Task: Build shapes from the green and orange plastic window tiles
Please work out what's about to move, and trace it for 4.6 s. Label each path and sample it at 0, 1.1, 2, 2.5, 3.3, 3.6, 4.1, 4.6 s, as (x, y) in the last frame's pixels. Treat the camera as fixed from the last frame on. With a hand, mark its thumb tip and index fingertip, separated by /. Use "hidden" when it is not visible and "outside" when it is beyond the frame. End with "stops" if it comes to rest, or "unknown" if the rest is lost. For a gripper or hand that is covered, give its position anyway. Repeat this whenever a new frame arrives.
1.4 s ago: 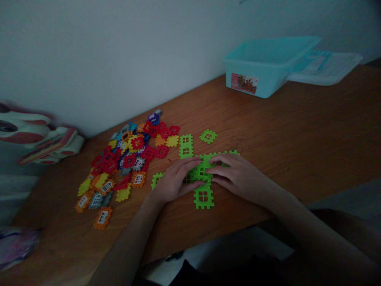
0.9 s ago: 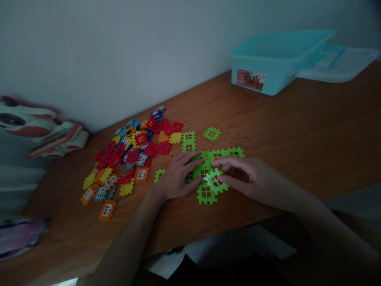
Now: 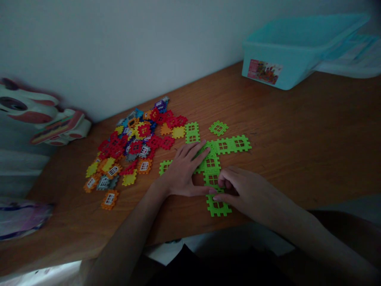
green window tile: (210, 149) (210, 149) (213, 158) (215, 159) (247, 155) (247, 157) (245, 155) (250, 159)
left hand: (213, 195)/(212, 150) (209, 198)/(215, 153) (206, 171)/(215, 161) (205, 173)/(209, 154) (203, 169)/(208, 157) (203, 169)/(208, 157) (204, 169)/(207, 156) (205, 170)/(211, 159)
right hand: (217, 196)/(222, 189) (218, 215)/(214, 175) (212, 190)/(217, 167) (223, 161)/(218, 159) (248, 150)/(240, 145) (244, 151)/(242, 148) (237, 148)/(248, 140) (218, 133)/(226, 127)

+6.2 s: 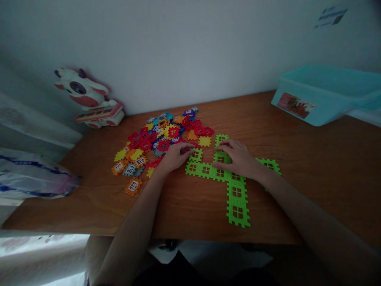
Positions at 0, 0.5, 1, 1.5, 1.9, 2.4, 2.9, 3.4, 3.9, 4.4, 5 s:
cross-shaped green tile assembly: (229, 171) (229, 171) (229, 171) (229, 171) (229, 171) (229, 172) (232, 173) (238, 179) stops
green window tile: (238, 213) (238, 213) (238, 213) (238, 213) (238, 213) (239, 213) (246, 216) (256, 224) stops
green window tile: (271, 167) (271, 167) (271, 167) (271, 167) (272, 169) (274, 171) (277, 173) (279, 181) (279, 181) (278, 180) (282, 177)
green window tile: (196, 155) (182, 139) (184, 141) (192, 156) (194, 157) (195, 158) (195, 159) (197, 161) (200, 169) stops
left hand: (194, 151)/(195, 148) (182, 137)/(177, 132) (189, 140)/(182, 135) (198, 152)/(194, 144) (199, 153)/(199, 150) (198, 154)/(201, 152) (201, 162)/(201, 155) (204, 161)/(206, 157) (243, 183)/(244, 169) (260, 187)/(271, 169) (259, 187)/(267, 170)
right hand: (213, 164)/(214, 151) (231, 140)/(229, 139) (246, 131)/(247, 133) (245, 133)/(244, 135) (220, 148)/(222, 139) (217, 154)/(218, 144) (217, 155)/(217, 144) (249, 155)/(249, 148) (260, 185)/(272, 174) (264, 182)/(269, 163) (272, 184)/(263, 177)

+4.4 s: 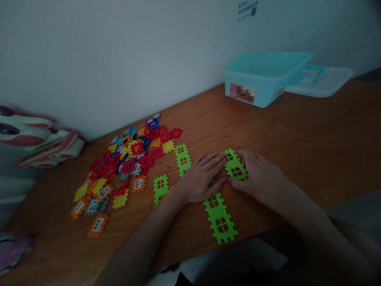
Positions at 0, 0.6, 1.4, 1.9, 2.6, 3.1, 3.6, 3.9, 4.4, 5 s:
green window tile: (236, 172) (235, 169) (244, 162) (240, 160) (250, 167) (247, 166) (238, 173) (237, 176) stops
left hand: (225, 182)/(231, 161) (224, 183)/(229, 162) (224, 183)/(229, 163) (224, 183)/(229, 163) (224, 183)/(229, 163) (224, 183)/(230, 163) (224, 183)/(232, 167) (224, 183)/(232, 168) (223, 183)/(233, 169) (223, 183)/(230, 167)
right hand: (230, 175)/(231, 155) (232, 177)/(226, 171) (242, 169)/(240, 161) (243, 166)/(237, 154) (247, 157)/(246, 149) (247, 161)/(253, 159) (236, 166)/(241, 166) (235, 167)/(244, 168) (234, 161)/(241, 159) (238, 180)/(229, 148)

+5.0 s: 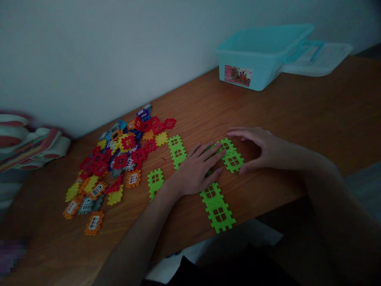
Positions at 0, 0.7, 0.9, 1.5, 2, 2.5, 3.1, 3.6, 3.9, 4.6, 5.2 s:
cross-shaped green tile assembly: (198, 173) (198, 173) (194, 174) (194, 177) (196, 176) (189, 173) (189, 170) (188, 168) (185, 170) (186, 167) (178, 164)
green window tile: (220, 216) (220, 216) (217, 216) (210, 225) (208, 229) (189, 225) (186, 220) (182, 217) (176, 218) (180, 215) (162, 212)
green window tile: (233, 162) (233, 161) (231, 162) (235, 175) (239, 182) (232, 194) (231, 189) (228, 189) (225, 194) (227, 190) (212, 189)
green window tile: (155, 178) (155, 178) (150, 176) (153, 169) (157, 163) (154, 156) (156, 154) (158, 154) (157, 154) (156, 155) (153, 155)
left hand: (221, 171)/(227, 154) (220, 170)/(225, 154) (192, 165)/(196, 151) (182, 194)/(180, 172) (187, 191)/(181, 173) (172, 172)/(173, 169) (176, 185)/(173, 160) (179, 177)/(178, 154) (177, 176)/(180, 155) (176, 173)/(185, 159) (167, 173)/(171, 149)
right hand: (235, 167)/(226, 136) (234, 169)/(223, 139) (231, 170)/(222, 141) (190, 163)/(200, 154) (187, 164)/(205, 159) (188, 152)/(198, 153) (191, 147)/(194, 148) (186, 147)/(191, 148) (190, 166)/(191, 156) (187, 162)/(193, 153) (179, 154)/(184, 148)

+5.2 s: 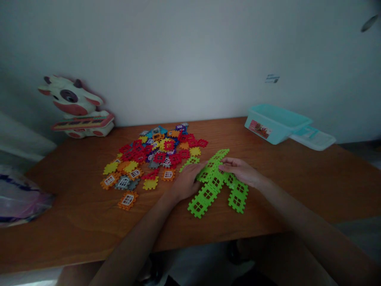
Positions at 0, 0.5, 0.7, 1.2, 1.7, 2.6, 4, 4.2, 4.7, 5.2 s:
cross-shaped green tile assembly: (214, 175) (211, 170) (210, 165) (209, 162) (209, 163) (216, 172) (217, 171) (217, 171) (218, 173) (215, 171)
green window tile: (198, 207) (190, 198) (188, 192) (187, 188) (189, 191) (204, 202) (208, 198) (207, 198) (212, 204) (204, 201)
green window tile: (237, 202) (228, 192) (224, 188) (219, 182) hidden hidden hidden hidden hidden hidden
left hand: (197, 180)/(208, 162) (195, 176)/(202, 157) (193, 172)/(201, 158) (196, 164)/(199, 156) (193, 166)/(197, 154) (199, 175)/(203, 164) (200, 175)/(204, 161) (200, 176)/(204, 161) (200, 179)/(202, 162) (199, 179)/(204, 159)
right hand: (218, 168)/(217, 165) (217, 159)/(217, 156) (217, 154)/(217, 153) (214, 145)/(217, 150) (215, 146)/(219, 152) (220, 157)/(220, 158) (219, 151)/(222, 157) (219, 151)/(222, 157) (220, 152)/(223, 157) (218, 150)/(220, 157)

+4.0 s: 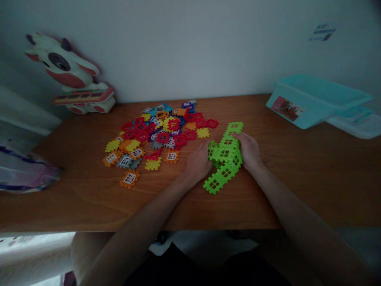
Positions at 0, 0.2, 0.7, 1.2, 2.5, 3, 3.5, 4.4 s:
cross-shaped green tile assembly: (227, 156) (227, 155) (227, 158) (224, 156) (221, 154) (221, 154) stops
green window tile: (214, 184) (213, 183) (218, 189) (210, 186) (216, 199) stops
right hand: (232, 132)/(235, 141) (232, 132)/(235, 140) (233, 134)/(236, 140) (231, 132)/(232, 141) (228, 134)/(230, 145) (226, 134)/(226, 145) (224, 135)/(224, 146) (225, 135)/(224, 148)

